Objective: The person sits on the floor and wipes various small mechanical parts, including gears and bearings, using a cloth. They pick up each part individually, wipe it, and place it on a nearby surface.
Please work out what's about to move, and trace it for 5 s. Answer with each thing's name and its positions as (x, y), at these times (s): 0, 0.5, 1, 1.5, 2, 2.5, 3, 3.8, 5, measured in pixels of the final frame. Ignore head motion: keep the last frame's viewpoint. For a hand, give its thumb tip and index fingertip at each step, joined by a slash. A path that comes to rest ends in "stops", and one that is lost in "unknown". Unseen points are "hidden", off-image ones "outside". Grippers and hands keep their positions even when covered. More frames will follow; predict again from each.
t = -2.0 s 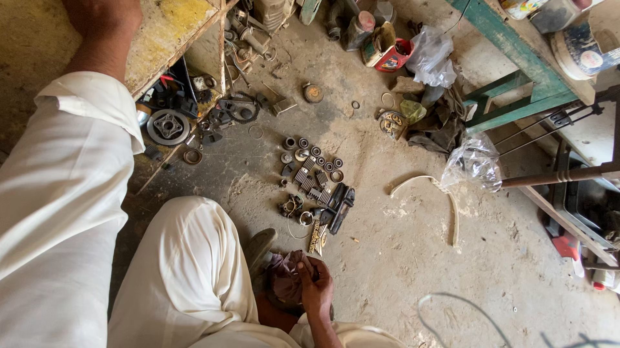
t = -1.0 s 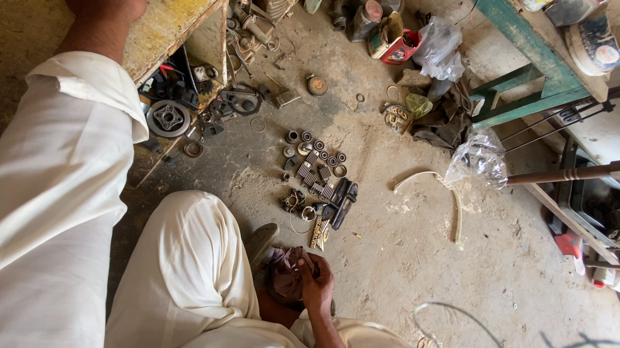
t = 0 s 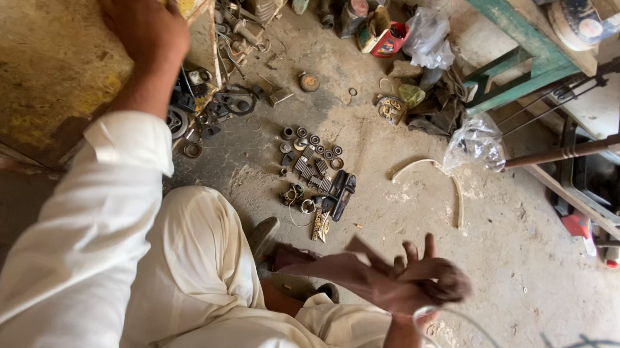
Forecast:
maroon cloth rag: (397, 278) (368, 279) (384, 275) (325, 264) (342, 263) (305, 248) (307, 268) (304, 245) (304, 264)
hollow metal cylinder sleeve: (288, 132) (288, 132) (288, 132) (292, 129) (306, 185) hidden hidden hidden (309, 240)
right hand: (405, 276)/(387, 240) (387, 263)/(368, 241) (390, 266)/(367, 249) (342, 258)/(331, 247) (357, 263)/(353, 242) (306, 265)/(310, 255) (319, 259)/(310, 261) (294, 266)/(298, 262) (313, 254)/(309, 251)

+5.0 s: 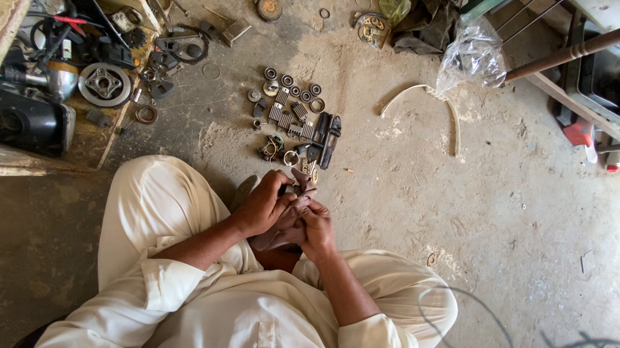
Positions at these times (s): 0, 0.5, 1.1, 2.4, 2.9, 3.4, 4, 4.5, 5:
maroon cloth rag: (291, 215) (303, 198) (298, 192) (299, 195) (303, 207) (305, 201) (287, 217) (301, 202) (293, 223)
hollow metal cylinder sleeve: (290, 189) (292, 191) hidden hidden (302, 188) (291, 177) (294, 199) (276, 217) (283, 205)
left hand: (293, 196)/(290, 184) (285, 179)/(286, 191) (283, 183)/(290, 195) (288, 191)/(287, 189) (290, 197)/(295, 187) (279, 182)/(286, 161) (289, 199)/(295, 194) (284, 199)/(281, 220) (292, 205)/(291, 203)
right hand: (299, 203)/(294, 201) (302, 203)/(299, 202) (300, 208)/(297, 203) (298, 200)/(300, 205) (323, 190)/(320, 188) (323, 191)/(320, 187) (307, 205)/(304, 187) (289, 214)/(290, 200) (297, 210)/(294, 201)

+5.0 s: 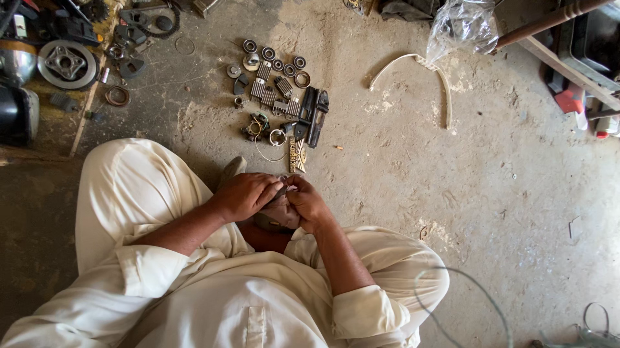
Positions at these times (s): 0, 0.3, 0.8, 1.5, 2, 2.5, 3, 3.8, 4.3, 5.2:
maroon cloth rag: (281, 206) (282, 201) (294, 176) (287, 187) (281, 190) (286, 193) (294, 181) (288, 192) (284, 187) (295, 184)
hollow metal cylinder sleeve: (269, 188) (272, 180) (279, 166) (276, 164) (277, 171) (278, 170) (281, 168) (282, 174) (274, 167) (259, 149)
left hand: (277, 187)/(277, 185) (268, 171)/(269, 171) (272, 170)/(269, 159) (273, 179)/(279, 152) (272, 177)/(281, 163) (274, 185)/(283, 159) (271, 168)/(277, 160) (267, 178)/(285, 160) (259, 163)/(276, 163) (254, 160)/(263, 144)
right hand: (284, 192)/(281, 184) (292, 187)/(295, 176) (282, 180)/(305, 160) (293, 190)/(295, 166) (289, 190)/(308, 169) (288, 182)/(293, 167) (289, 182)/(308, 165) (299, 174)/(300, 167) (285, 182)/(300, 168) (320, 166)/(321, 162)

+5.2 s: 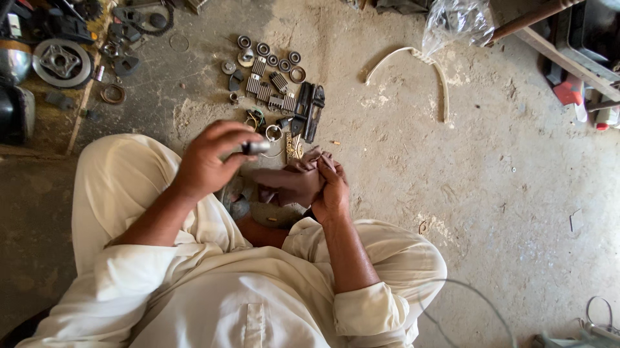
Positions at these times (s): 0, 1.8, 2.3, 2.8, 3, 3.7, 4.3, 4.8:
maroon cloth rag: (294, 182) (268, 183) (268, 182) (285, 183) (373, 166) (347, 162) (367, 170) (363, 159)
right hand: (318, 164)/(319, 160) (274, 183)/(274, 172) (272, 182)/(274, 172) (302, 175)/(291, 166) (393, 142)/(360, 118) (403, 167)/(381, 136) (422, 179)/(413, 154) (409, 176)/(399, 145)

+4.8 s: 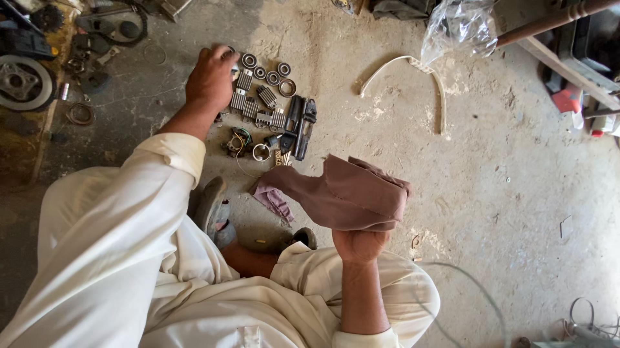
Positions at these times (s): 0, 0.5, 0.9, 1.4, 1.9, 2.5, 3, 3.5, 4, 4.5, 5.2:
maroon cloth rag: (347, 195) (327, 188) (291, 200) (290, 209) (278, 189) (288, 195) (273, 206) (269, 209) (254, 213) (271, 201) (271, 199)
shiny round metal hub: (233, 71) (250, 92) (249, 203) (250, 206) (257, 206) (267, 206) (257, 198) (257, 207) hidden hidden hidden
left hand: (229, 75)/(232, 58) (235, 96)/(239, 80) (248, 204)/(254, 189) (244, 199)/(256, 193) (260, 209)/(264, 199) (262, 214)/(269, 201) (248, 196)/(255, 190) (253, 206)/(260, 197) (247, 181)/(243, 172) (252, 208)/(254, 197) (253, 214)/(260, 204)
right hand: (396, 218)/(386, 179) (363, 203)/(353, 176) (267, 213)/(273, 197) (266, 216)/(260, 215) (277, 199)/(275, 207) (289, 193)/(281, 188) (272, 211)/(278, 183) (270, 210)/(269, 190) (259, 211)/(257, 206) (265, 197)/(272, 183) (276, 190)/(273, 176)

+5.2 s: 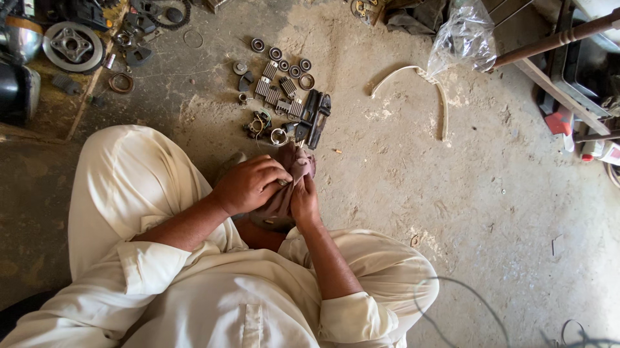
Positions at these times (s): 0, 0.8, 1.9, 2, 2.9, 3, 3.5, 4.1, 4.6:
maroon cloth rag: (292, 179) (276, 169) (306, 167) (303, 164) (294, 174) (294, 170) (295, 168) (294, 163) (301, 168)
shiny round metal hub: hidden hidden (298, 162) (285, 165) (282, 179) (280, 186) (285, 181) (276, 179) (286, 179)
left hand: (279, 185)/(288, 176) (254, 156)/(262, 154) (283, 173)/(288, 156) (284, 171)/(288, 156) (286, 199)/(291, 166) (286, 203)/(290, 171) (291, 200)/(289, 171) (284, 194)/(279, 172) (288, 189)/(290, 174)
right hand: (298, 170)/(295, 158) (298, 181)/(303, 158) (301, 182)/(308, 161) (296, 187)/(302, 165) (294, 183)/(290, 171) (292, 182)/(290, 174) (293, 176)/(293, 168) (290, 184)/(296, 179) (300, 174)/(298, 168)

